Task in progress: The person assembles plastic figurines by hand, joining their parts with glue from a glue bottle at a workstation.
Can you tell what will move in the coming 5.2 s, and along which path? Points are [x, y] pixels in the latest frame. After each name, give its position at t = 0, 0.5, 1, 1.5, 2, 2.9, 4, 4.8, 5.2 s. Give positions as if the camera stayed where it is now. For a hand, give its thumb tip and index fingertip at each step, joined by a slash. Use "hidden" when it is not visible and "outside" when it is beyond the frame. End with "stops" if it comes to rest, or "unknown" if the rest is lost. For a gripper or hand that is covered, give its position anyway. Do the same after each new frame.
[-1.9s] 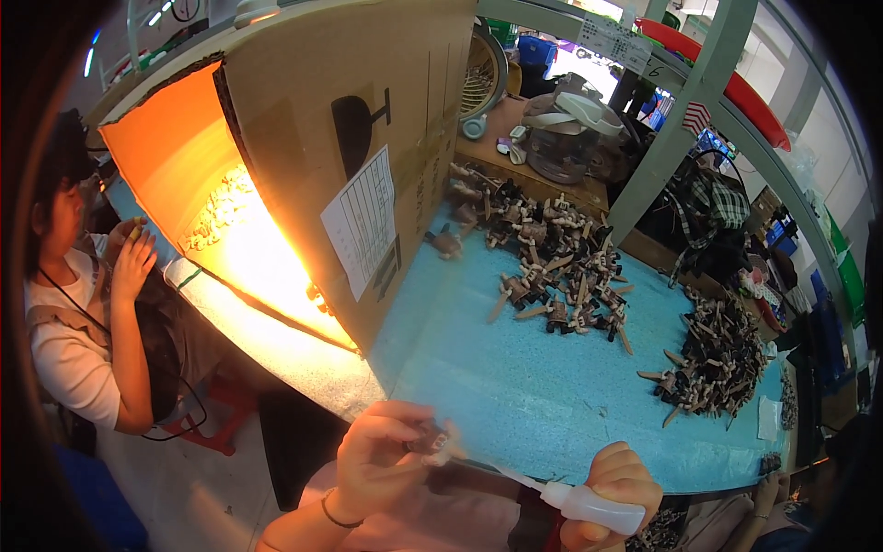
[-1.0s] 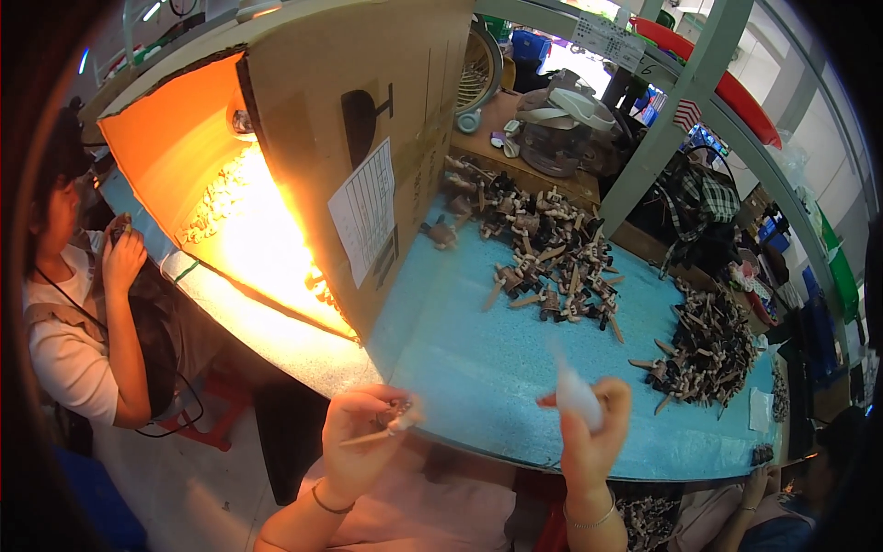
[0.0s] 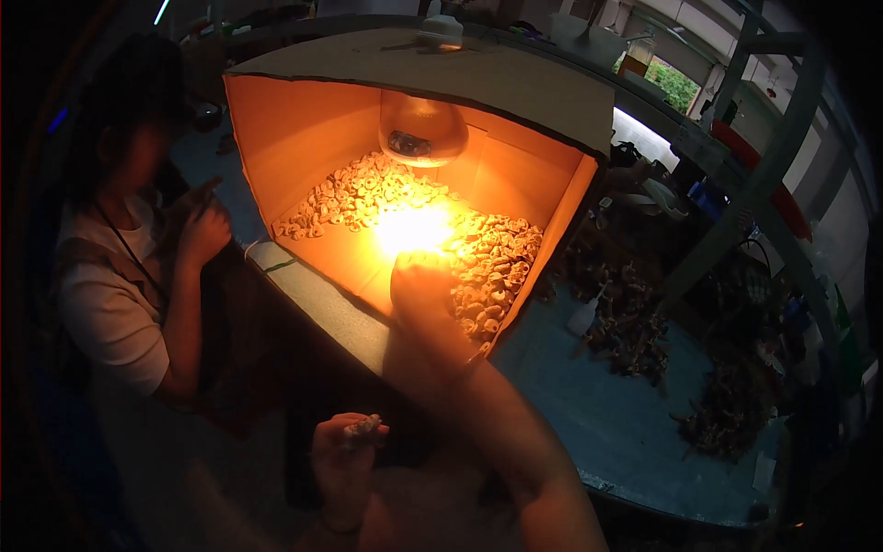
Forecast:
brown plastic figurine with sword: [363, 432] [372, 431] [543, 450] [564, 462] [565, 466] [545, 445] [544, 438] [583, 459] [580, 456]
small beige plastic part: hidden [429, 393] [593, 429] [579, 449] [577, 455] hidden hidden hidden hidden
left hand: [368, 443]/[356, 419] [374, 439]/[363, 421] [529, 475]/[537, 444] [543, 478]/[551, 451] [552, 485]/[548, 469] [539, 465]/[536, 448] [538, 455]/[538, 434] [581, 496]/[579, 437] [574, 493]/[577, 428]
right hand: [406, 269]/[409, 270] [438, 398]/[430, 377] [585, 433]/[589, 417] [579, 453]/[595, 437] [584, 462]/[592, 449] [579, 464]/[593, 446] [542, 459]/[565, 428] [563, 497]/[585, 432] [559, 488]/[572, 426]

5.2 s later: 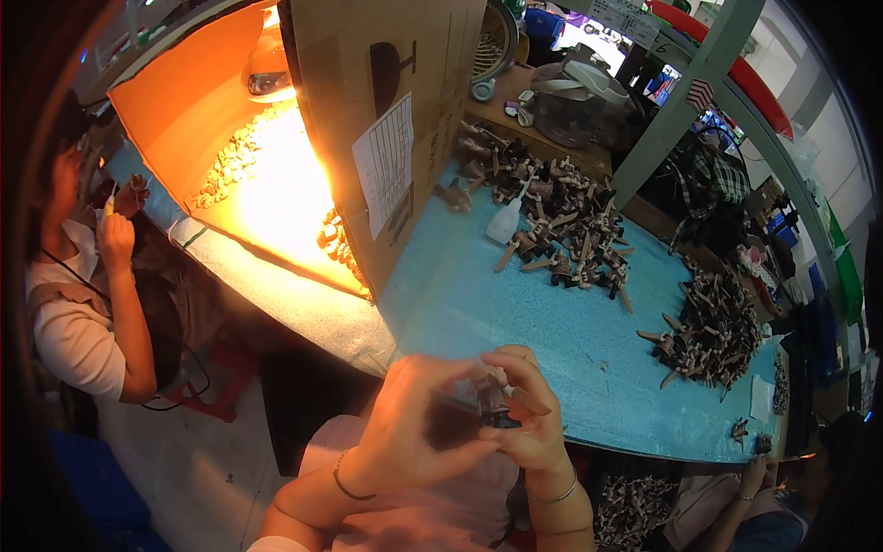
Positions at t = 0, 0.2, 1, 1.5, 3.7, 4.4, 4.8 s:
white glue bottle: [504, 222] [504, 222] [504, 222] [504, 222] [593, 361] [605, 480] [595, 476]
brown plastic figurine with sword: [493, 397] [499, 395] [491, 410] [667, 374] hidden hidden hidden
brown plastic figurine with sword: [526, 244] [526, 244] [526, 244] [526, 244] [426, 349] [452, 396] [450, 398]
left hand: [490, 446]/[475, 360] [490, 436]/[472, 358] [474, 436]/[469, 390] [525, 317]/[534, 291] [423, 368]/[422, 336] [429, 393]/[417, 395] [430, 394]/[415, 396]
right hand: [471, 439]/[483, 357] [484, 435]/[486, 360] [481, 439]/[500, 387] [654, 385]/[676, 372] [575, 374]/[590, 353] [570, 522]/[614, 463] [551, 527]/[601, 463]

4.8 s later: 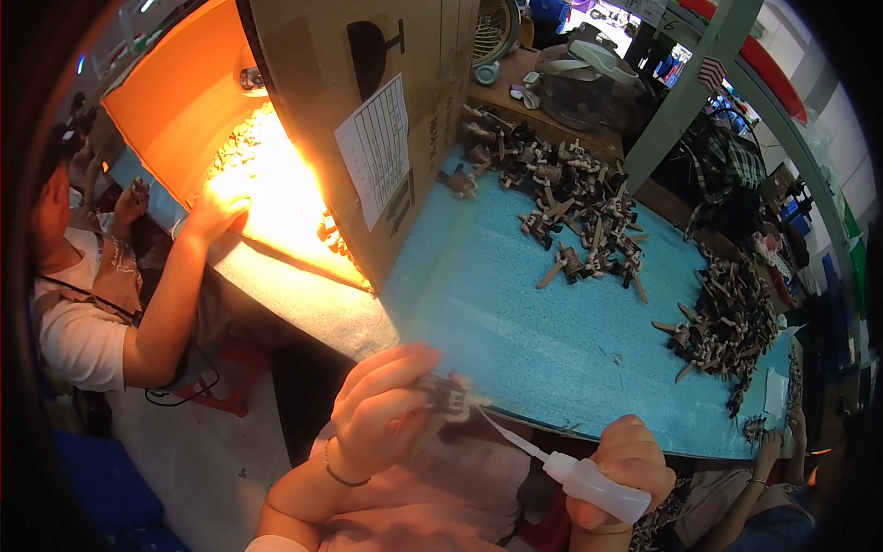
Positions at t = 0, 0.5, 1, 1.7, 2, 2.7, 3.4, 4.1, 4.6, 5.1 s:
white glue bottle: [600, 489] [603, 491] [610, 494] [614, 493] [611, 487] [621, 478] [611, 471] [522, 257] hidden hidden
brown plastic figurine with sword: [450, 399] [448, 399] [445, 398] [447, 398] [447, 400] [444, 403] [442, 403] [377, 363] [264, 366] [218, 368]
left hand: [432, 391]/[414, 395] [434, 390]/[416, 390] [436, 394]/[414, 390] [446, 401]/[417, 391] [450, 409]/[418, 391] [448, 423]/[416, 392] [448, 417]/[414, 396] [381, 377]/[369, 371] [301, 377]/[275, 363] [249, 380]/[249, 354]
right hand: [553, 537]/[610, 468] [569, 529]/[616, 465] [574, 538]/[623, 470] [580, 528]/[624, 466] [590, 524]/[627, 461] [614, 517]/[633, 449] [594, 523]/[626, 447] [509, 271]/[526, 255] [383, 309]/[373, 286] [297, 238]/[299, 235]

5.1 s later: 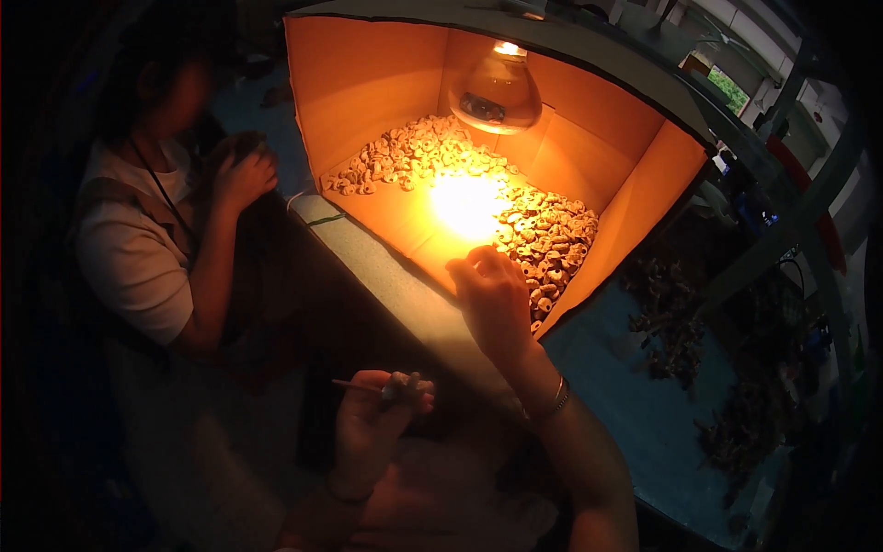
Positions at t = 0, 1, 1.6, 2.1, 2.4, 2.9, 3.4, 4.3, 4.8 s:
brown plastic figurine with sword: [402, 391] [567, 451] [565, 436] [561, 435] [563, 434] [568, 431] [610, 459] [598, 456] [596, 473]
left hand: [408, 403]/[398, 374] [551, 470]/[557, 443] [558, 456]/[543, 433] [547, 447]/[544, 439] [550, 448]/[545, 438] [558, 449]/[559, 428] [566, 485]/[597, 459] [576, 479]/[586, 458] [577, 472]/[596, 446]
right hand: [464, 277]/[466, 275] [587, 453]/[592, 440] [576, 458]/[589, 445] [575, 446]/[587, 433] [571, 448]/[589, 428] [554, 475]/[593, 419] [563, 486]/[604, 436] [599, 491]/[599, 423] [578, 517]/[597, 446]

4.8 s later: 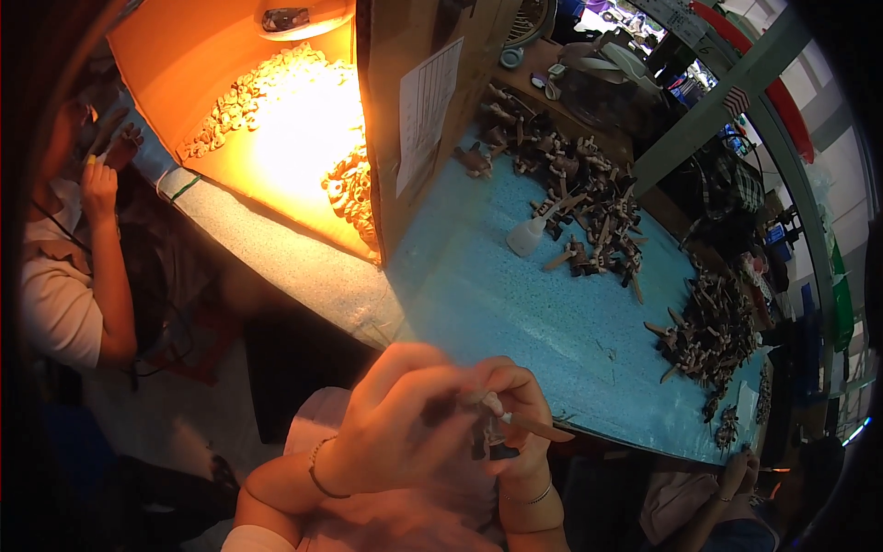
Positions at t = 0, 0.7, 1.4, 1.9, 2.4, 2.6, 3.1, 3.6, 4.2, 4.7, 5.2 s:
brown plastic figurine with sword: [488, 420] [503, 406] [490, 410] [494, 405] [487, 441] [467, 462] [460, 477] [450, 487] [445, 483] [451, 458] [483, 441]
left hand: [461, 419]/[468, 386] [498, 446]/[482, 369] [486, 447]/[480, 360] [486, 446]/[480, 367] [478, 480]/[500, 397] [457, 462]/[468, 438] [459, 482]/[429, 480] [443, 488]/[420, 492] [433, 498]/[412, 487] [441, 461]/[426, 446] [459, 460]/[470, 418]
right hand: [478, 477]/[490, 379] [514, 446]/[501, 367] [486, 456]/[492, 369] [508, 442]/[492, 366] [470, 482]/[502, 392] [446, 484]/[471, 431] [455, 506]/[467, 452] [447, 510]/[456, 455] [434, 510]/[463, 453] [442, 482]/[479, 433] [456, 469]/[494, 412]

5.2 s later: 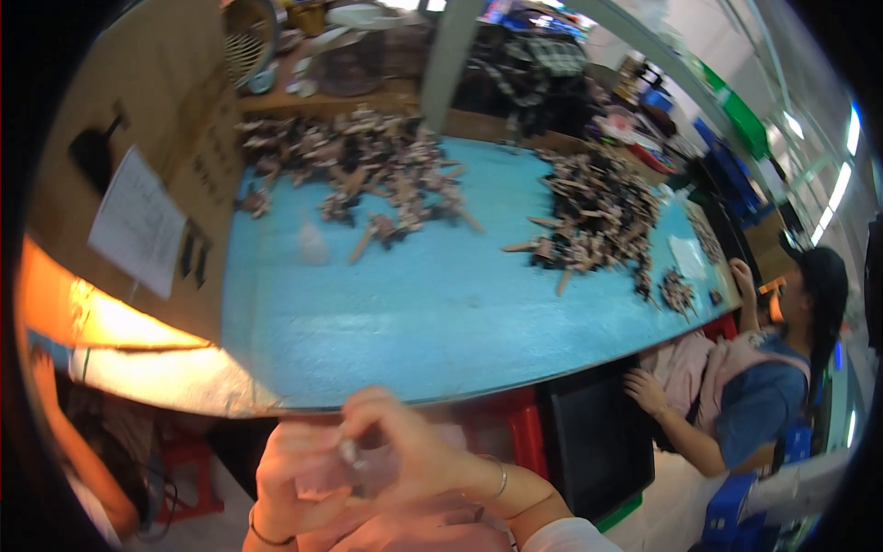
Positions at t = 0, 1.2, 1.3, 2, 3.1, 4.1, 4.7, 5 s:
white glue bottle: [313, 244] [313, 244] [313, 244] [313, 244] [313, 244] [505, 431] [470, 461] [466, 463]
brown plastic figurine with sword: [357, 462] [392, 413] [391, 413] [390, 440] hidden hidden hidden hidden
brown plastic figurine with sword: [382, 230] [382, 230] [382, 230] [382, 230] [360, 297] [311, 403] stops
left hand: [359, 485]/[313, 452] [394, 453]/[339, 339] [395, 453]/[338, 344] [406, 485]/[325, 370] [383, 332]/[375, 307] [298, 406]/[277, 409] [297, 406]/[278, 417] [296, 408]/[279, 417]
right hand: [356, 496]/[348, 433] [411, 442]/[379, 385] [412, 443]/[380, 384] [414, 500]/[384, 393] [400, 262]/[404, 223] [472, 470]/[496, 395] [446, 518]/[474, 434] [445, 527]/[474, 439]

